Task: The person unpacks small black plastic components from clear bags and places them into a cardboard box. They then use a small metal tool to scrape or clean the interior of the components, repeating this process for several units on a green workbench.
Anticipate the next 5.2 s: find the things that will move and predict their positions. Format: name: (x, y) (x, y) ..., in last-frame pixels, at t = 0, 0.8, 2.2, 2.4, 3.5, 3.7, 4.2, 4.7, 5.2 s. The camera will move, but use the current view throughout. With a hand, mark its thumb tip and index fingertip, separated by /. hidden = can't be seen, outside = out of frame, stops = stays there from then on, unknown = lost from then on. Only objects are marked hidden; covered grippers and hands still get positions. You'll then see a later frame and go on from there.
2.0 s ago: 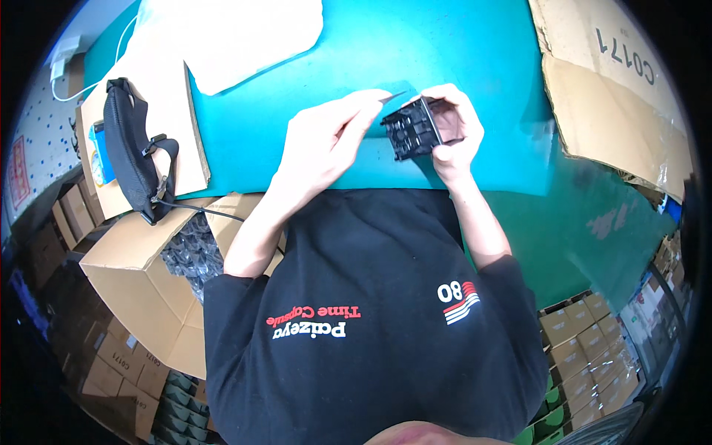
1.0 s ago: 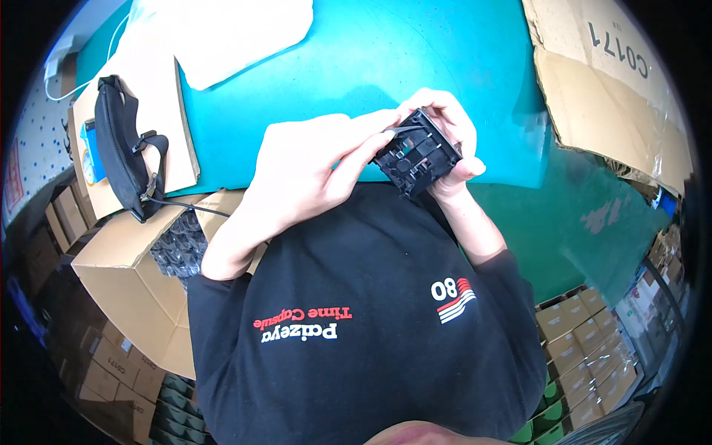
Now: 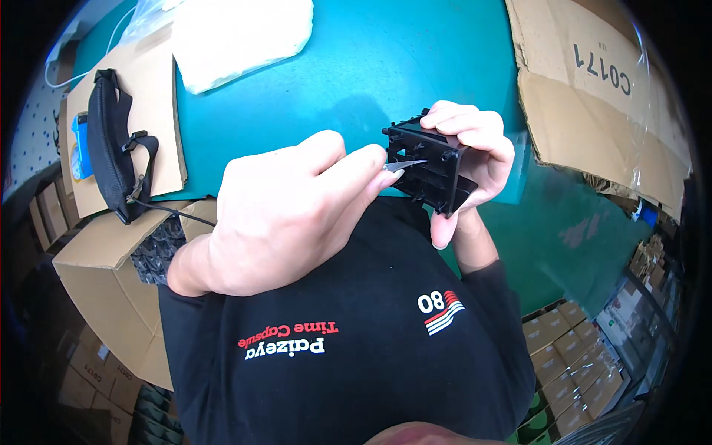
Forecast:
black plastic housing: (428, 165) (421, 163) (400, 122) (399, 124) (397, 127) (390, 132) (406, 172) (396, 179) (393, 176)
red-handled metal scraping knife: (392, 167) (387, 165) (367, 138) (368, 140) (339, 155) (343, 166) (321, 190) (334, 207) (334, 203)
left hand: (365, 177)/(371, 156) (365, 178)/(364, 162) (358, 144)/(367, 115) (362, 146)/(367, 121) (375, 168)/(361, 94) (383, 168)/(376, 98) (360, 187)/(369, 140) (341, 192)/(384, 167) (339, 185)/(375, 161)
right hand: (418, 255)/(462, 135) (403, 244)/(437, 129) (453, 86)/(385, 91) (450, 84)/(380, 93) (435, 103)/(414, 89) (416, 125)/(424, 80) (398, 200)/(424, 133) (383, 222)/(413, 140) (380, 218)/(413, 137)

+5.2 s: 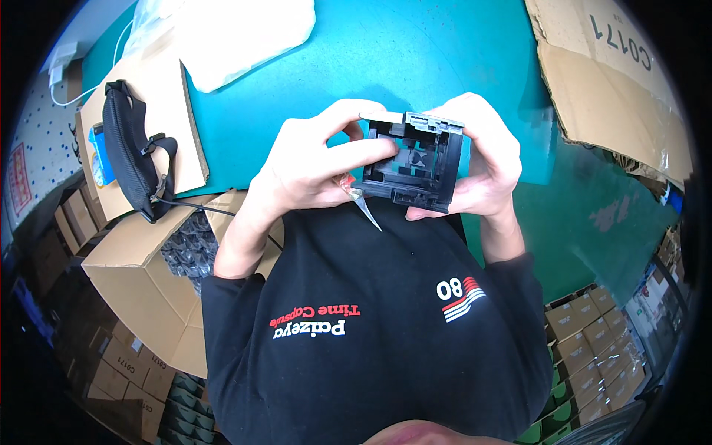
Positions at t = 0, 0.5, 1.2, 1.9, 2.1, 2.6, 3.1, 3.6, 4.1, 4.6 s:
black plastic housing: (411, 160) (407, 168) (406, 163) (360, 89) stops
red-handled metal scraping knife: (352, 190) (350, 199) (343, 195) (344, 114) (344, 120) (291, 104) (288, 87) (248, 107) stops
left hand: (357, 172)/(391, 145) (360, 181)/(386, 158) (366, 181)/(387, 152) (347, 113)/(345, 81) (351, 116)/(341, 78) (312, 120)/(280, 94) (286, 100)/(272, 86) (275, 84)/(263, 66) (273, 24)/(256, 8) (314, 80)/(315, 58)
right hand: (399, 204)/(425, 118) (399, 217)/(422, 128) (405, 222)/(422, 121) (588, 397)/(586, 390) (563, 423)/(574, 428) (561, 428)/(569, 421) (380, 422)/(397, 419) (363, 429)/(345, 431) (374, 91)/(370, 83) (332, 61)/(338, 31)

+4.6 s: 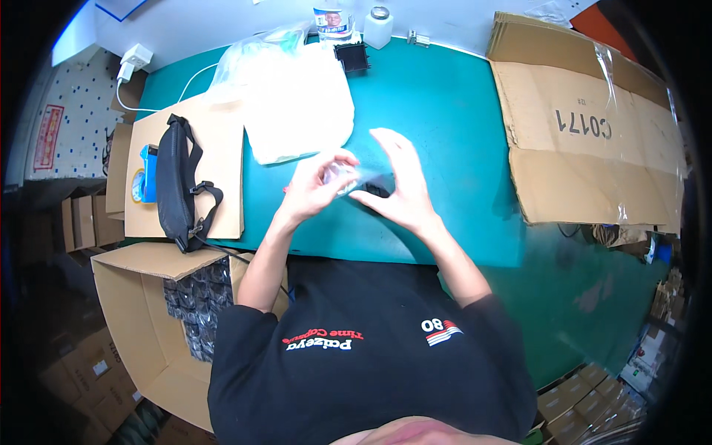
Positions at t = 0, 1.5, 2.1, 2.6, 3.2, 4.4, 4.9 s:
black plastic housing: (376, 187) (376, 187) (376, 187) (376, 187) (376, 187) (376, 187) (412, 202)
small clear plastic bag: (354, 177) (373, 164) (377, 165) (375, 169) (380, 174) (427, 161) (396, 161)
left hand: (349, 177)/(352, 161) (375, 172)/(366, 167) (377, 175)/(374, 152) (372, 171)/(371, 155) (372, 177)/(371, 159) (384, 209)/(376, 157) (397, 216)/(406, 181)
right hand: (365, 167)/(373, 146) (387, 165)/(394, 161) (388, 172)/(391, 159) (386, 167)/(387, 157) (386, 174)/(396, 175) (441, 158)/(440, 146) (405, 173)/(394, 157)

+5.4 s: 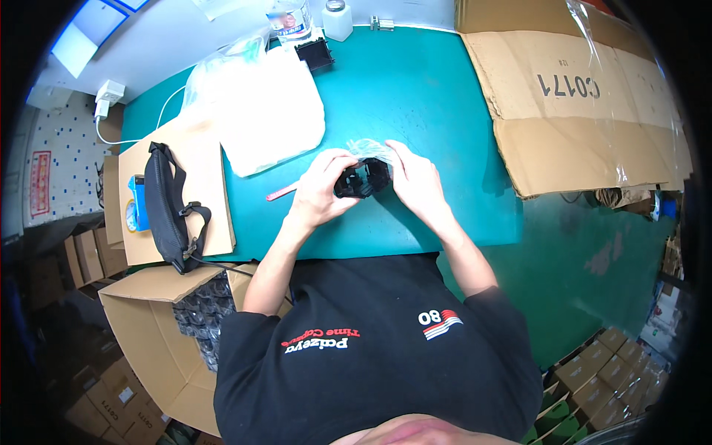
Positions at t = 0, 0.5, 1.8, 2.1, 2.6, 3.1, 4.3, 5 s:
black plastic housing: (363, 178) (354, 155) (368, 151) (380, 159) (382, 165) (391, 156) (431, 120) (431, 120)
red-handled metal scraping knife: (286, 190) (286, 190) (286, 190) (286, 190) (286, 190) (286, 190) (293, 192) (260, 214)
small clear plastic bag: (372, 156) (356, 151) (369, 151) (379, 159) (383, 159) (393, 149) (432, 118) (432, 118)
black plastic housing: (315, 55) (315, 55) (315, 55) (315, 55) (315, 55) (315, 55) (315, 55) (344, 92)
left hand: (352, 195)/(355, 161) (353, 179)/(337, 147) (351, 141)/(347, 131) (356, 155)/(349, 143) (377, 186)/(378, 162) (379, 176)/(390, 163) (306, 196)/(299, 192) (290, 212)/(287, 197)
right hand: (394, 156)/(391, 139) (365, 175)/(385, 161) (392, 173)/(381, 147) (407, 159)/(399, 143) (392, 161)/(395, 144) (386, 188)/(403, 153) (353, 89)/(356, 69) (345, 96)/(359, 71)

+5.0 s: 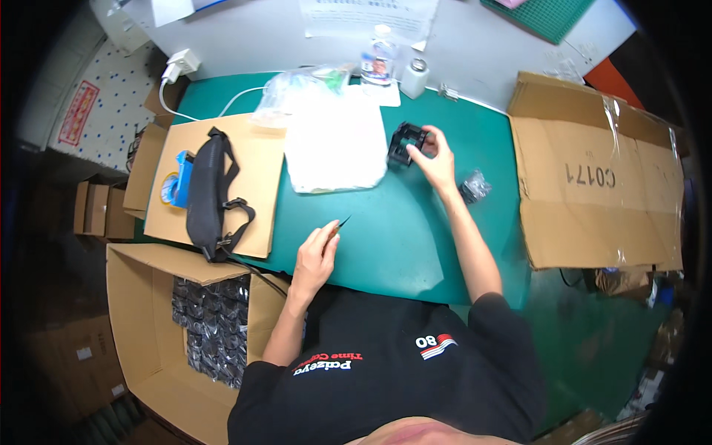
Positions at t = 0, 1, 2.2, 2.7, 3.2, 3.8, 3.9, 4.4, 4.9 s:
red-handled metal scraping knife: (338, 226) (405, 225) (403, 216) (405, 223) (406, 221) (403, 222) (403, 220) (404, 209) (398, 200)
black plastic housing: (407, 145) (415, 232) stops
left hand: (335, 236)/(337, 222) (385, 239)/(386, 228) (387, 240)/(385, 233) (386, 246)/(385, 239) (387, 244)/(385, 236) (384, 245)/(383, 238) (384, 244)/(382, 237) (387, 231)/(382, 226) (383, 213)/(378, 209)
right hand: (408, 148)/(424, 130) (396, 249)/(413, 214) (393, 251)/(410, 218) (392, 252)/(409, 219) (392, 251)/(409, 218) (392, 252)/(409, 219) (392, 252)/(410, 217) (392, 252)/(416, 220) (392, 251)/(416, 219)

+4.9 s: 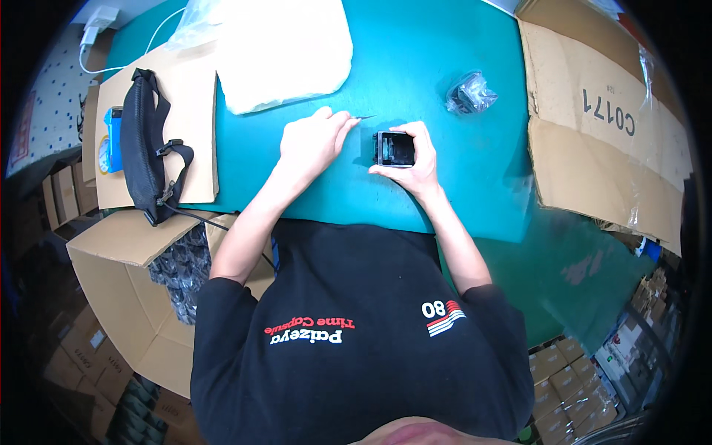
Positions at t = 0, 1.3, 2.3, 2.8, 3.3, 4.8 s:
red-handled metal scraping knife: (358, 119) (387, 158) (384, 190) (398, 196) (398, 197) (387, 180)
black plastic housing: (395, 149) (408, 189) (428, 190) (429, 197) (426, 197) (416, 161)
left hand: (351, 124)/(344, 120) (371, 163)/(385, 147) (369, 195)/(375, 175) (379, 208)/(377, 190) (379, 210)/(374, 197) (379, 185)/(380, 163)
right hand: (366, 172)/(395, 131) (452, 208)/(405, 137) (447, 266)/(440, 146) (414, 272)/(442, 170) (407, 264)/(437, 167) (467, 130)/(403, 127)

